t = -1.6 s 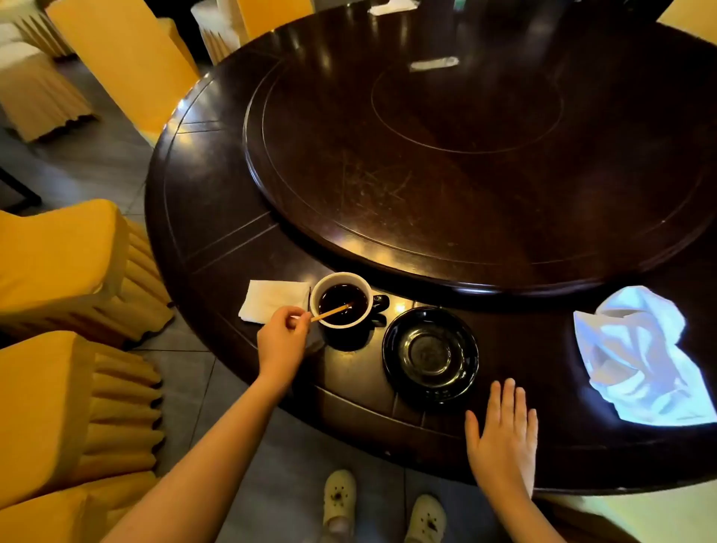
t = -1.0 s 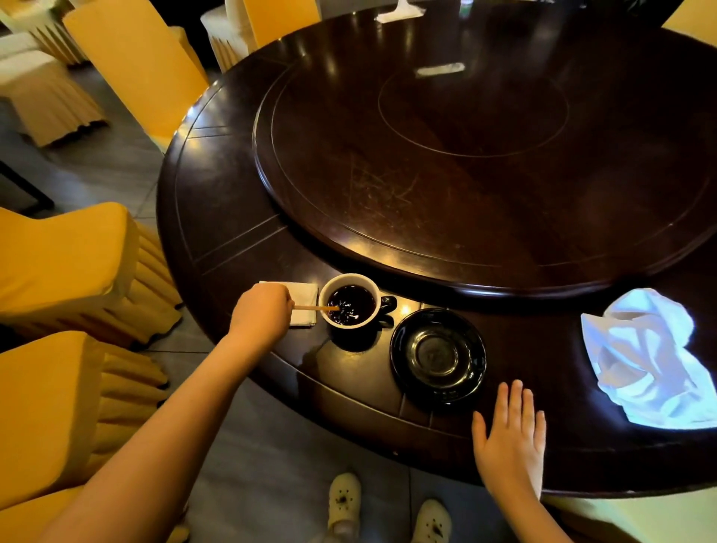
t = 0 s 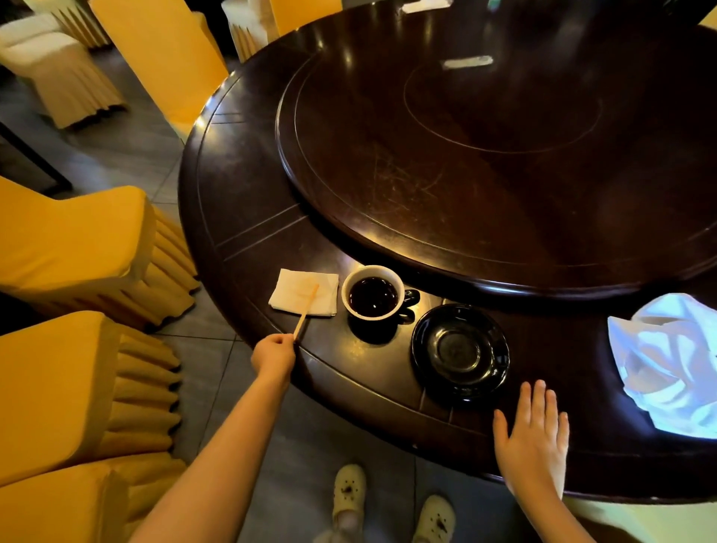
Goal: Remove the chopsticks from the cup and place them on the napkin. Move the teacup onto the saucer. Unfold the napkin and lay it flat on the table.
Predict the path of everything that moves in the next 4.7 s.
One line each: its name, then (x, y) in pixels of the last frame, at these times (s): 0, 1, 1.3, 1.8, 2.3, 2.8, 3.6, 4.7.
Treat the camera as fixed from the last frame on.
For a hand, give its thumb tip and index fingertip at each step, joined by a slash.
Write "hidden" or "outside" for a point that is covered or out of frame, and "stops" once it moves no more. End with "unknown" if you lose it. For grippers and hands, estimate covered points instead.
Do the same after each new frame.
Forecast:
black teacup with white interior: (374, 297) (374, 297) (375, 296) (403, 290) (465, 343) (473, 347) (488, 343) (488, 343)
white cloth napkin: (670, 364) (670, 364) (670, 364) (670, 364) (670, 364) (670, 364) (671, 368) outside
left hand: (290, 337)/(294, 341) (368, 357)/(348, 343) (368, 358)/(348, 342) (366, 363)/(345, 345) (372, 363)/(346, 333) (421, 409)/(392, 387) (560, 423)/(541, 398) outside
right hand: (498, 413)/(527, 395) (417, 308)/(414, 278) (406, 301)/(402, 290) (438, 299)/(436, 294) (497, 362)/(496, 361) (502, 369)/(497, 365) (662, 405)/(667, 384) outside

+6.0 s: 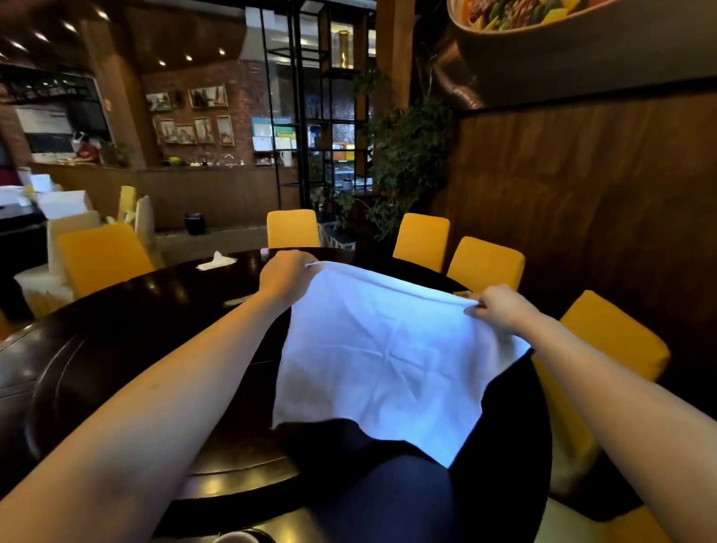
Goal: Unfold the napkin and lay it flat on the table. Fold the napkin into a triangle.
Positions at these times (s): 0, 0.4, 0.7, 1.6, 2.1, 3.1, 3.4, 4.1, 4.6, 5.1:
white cloth napkin: (387, 356) (355, 315) (344, 261) (393, 463) (398, 491) (399, 502) (399, 502) (399, 502) (402, 499) (440, 500)
left hand: (317, 262)/(314, 278) (272, 246)/(274, 251) (257, 211)/(264, 213) outside outside (376, 499)/(351, 478) (380, 505)/(353, 483) (292, 428)/(283, 415) (359, 423)/(359, 422) (441, 463)/(444, 451)
right hand: (466, 307)/(480, 317) (443, 256)/(439, 262) (447, 211)/(443, 210) (513, 481)/(525, 489) (522, 504)/(507, 499) (380, 503)/(370, 474) (429, 446)/(426, 424) (427, 441)/(428, 425) (416, 438)/(411, 450) (481, 468)/(483, 479)

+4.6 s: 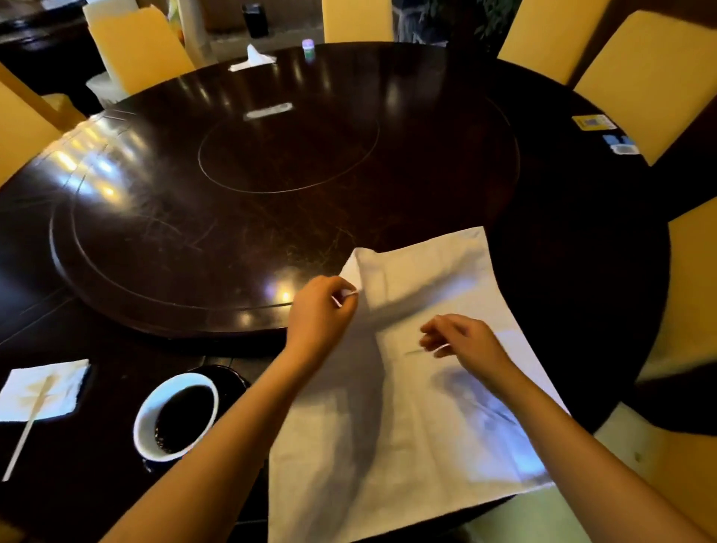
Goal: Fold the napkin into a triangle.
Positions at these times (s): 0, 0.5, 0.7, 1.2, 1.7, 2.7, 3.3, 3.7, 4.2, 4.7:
white cloth napkin: (406, 375) (452, 388) (449, 395) (461, 404) (457, 399) (460, 418) (460, 424) stops
left hand: (352, 292)/(353, 290) (455, 367)/(465, 353) (432, 397)/(421, 361) (464, 449)/(441, 391) (452, 442)/(440, 386) (463, 413)/(453, 368) (457, 412)/(442, 363) (453, 427)/(449, 379) (451, 428)/(448, 380) (372, 410)/(363, 392)
right hand: (435, 321)/(423, 334) (517, 385)/(515, 402) (575, 437)/(569, 440) (594, 473)/(603, 471) (576, 465)/(584, 478) (530, 331)/(554, 355) (445, 372)/(437, 337) (489, 306)/(499, 279) (431, 356)/(420, 327) (435, 343)/(423, 334)

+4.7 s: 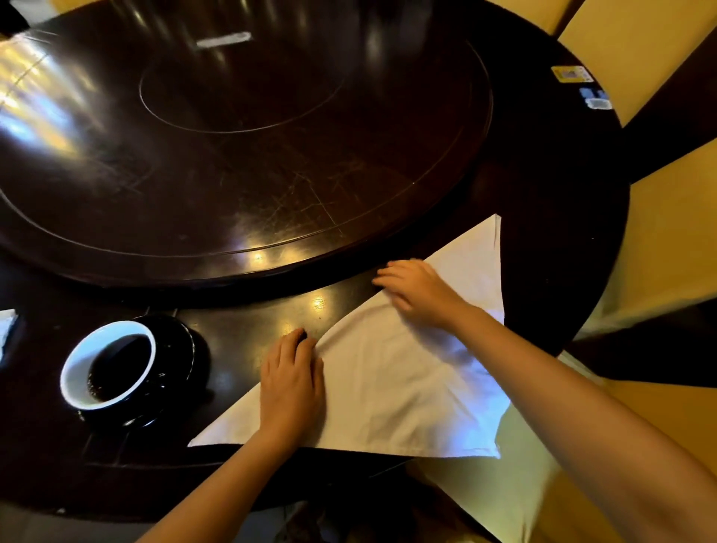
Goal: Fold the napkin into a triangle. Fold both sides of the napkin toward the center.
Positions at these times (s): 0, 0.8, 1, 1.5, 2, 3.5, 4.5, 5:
white cloth napkin: (398, 369) (394, 339) (385, 329) (403, 338) (408, 341) (419, 348) (420, 342) (403, 352)
left hand: (321, 356)/(314, 339) (259, 276)/(256, 270) (241, 256)/(249, 252) (372, 422)/(383, 398) (401, 429)/(401, 423) (369, 377)/(340, 330) (390, 307)/(390, 275) (389, 306)/(389, 274)
right hand: (389, 291)/(379, 284) (398, 266)/(402, 272) (395, 258)/(397, 264) (404, 260)/(402, 257) (422, 351)/(424, 319) (361, 318)/(368, 282) (540, 272)/(543, 264) (450, 350)/(453, 345)

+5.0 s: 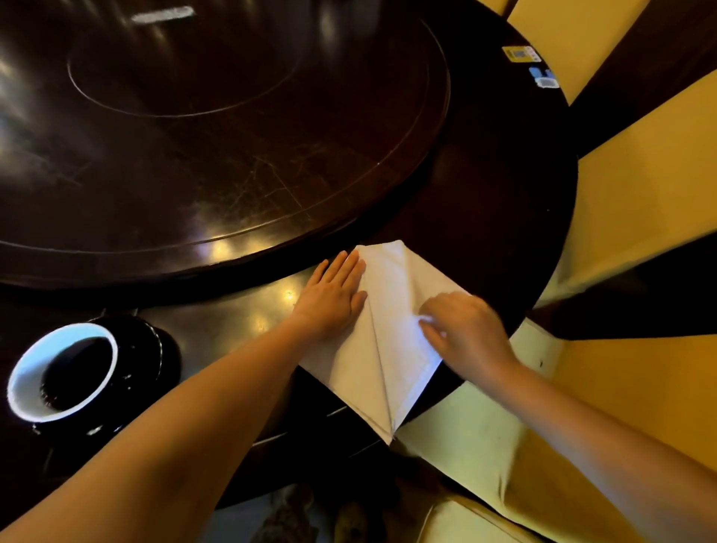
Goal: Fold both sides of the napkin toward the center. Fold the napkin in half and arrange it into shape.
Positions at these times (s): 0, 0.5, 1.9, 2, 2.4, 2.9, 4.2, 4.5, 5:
white cloth napkin: (381, 330) (384, 340) (370, 335) (370, 335) (370, 335) (376, 348) (331, 306) (323, 355) (317, 355)
left hand: (363, 288)/(361, 257) (365, 289)/(360, 256) (408, 413)/(381, 363) (409, 416)/(380, 365) (403, 419)/(381, 368) (291, 355)/(280, 343) (189, 269)/(195, 264) (228, 329)/(228, 330) (287, 415)/(271, 376)
right hand: (425, 324)/(428, 319) (391, 434)/(385, 408) (377, 325)/(374, 288) (387, 308)/(389, 270) (400, 335)/(400, 297) (445, 326)/(449, 323) (423, 256)/(425, 260) (387, 315)/(393, 320) (327, 417)/(332, 398)

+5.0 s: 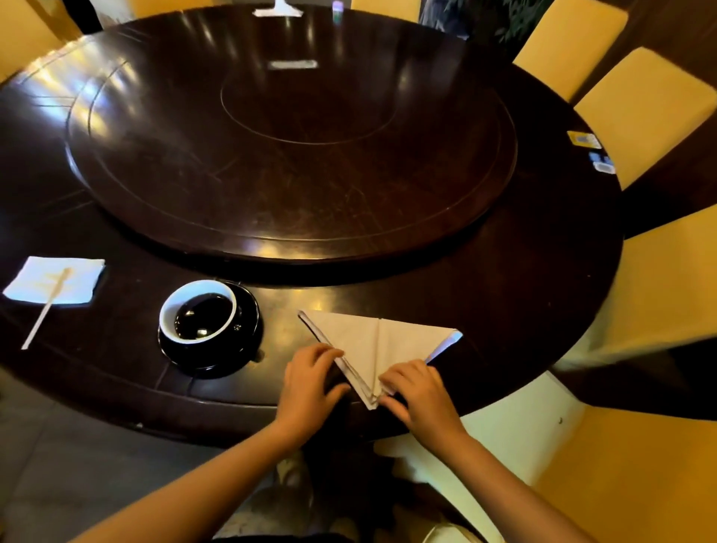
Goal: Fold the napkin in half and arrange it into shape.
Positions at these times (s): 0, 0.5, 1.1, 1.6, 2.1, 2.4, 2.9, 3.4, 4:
white cloth napkin: (376, 348) (377, 349) (379, 351) (374, 351) (376, 357) (381, 364) (369, 354) (357, 348) (353, 360)
left hand: (345, 390)/(338, 356) (362, 406)/(361, 368) (369, 407)/(374, 387) (377, 417)/(376, 399) (359, 414)/(358, 402) (354, 414)/(353, 397) (359, 412)/(344, 400) (342, 378)/(336, 374) (338, 381)/(335, 387)
right hand: (381, 396)/(384, 384) (373, 395)/(373, 397) (382, 400)/(378, 399) (378, 368)/(380, 331) (447, 369)/(441, 348) (449, 427)/(430, 391) (426, 352)/(421, 350) (354, 292)/(357, 297) (336, 321)/(336, 292)

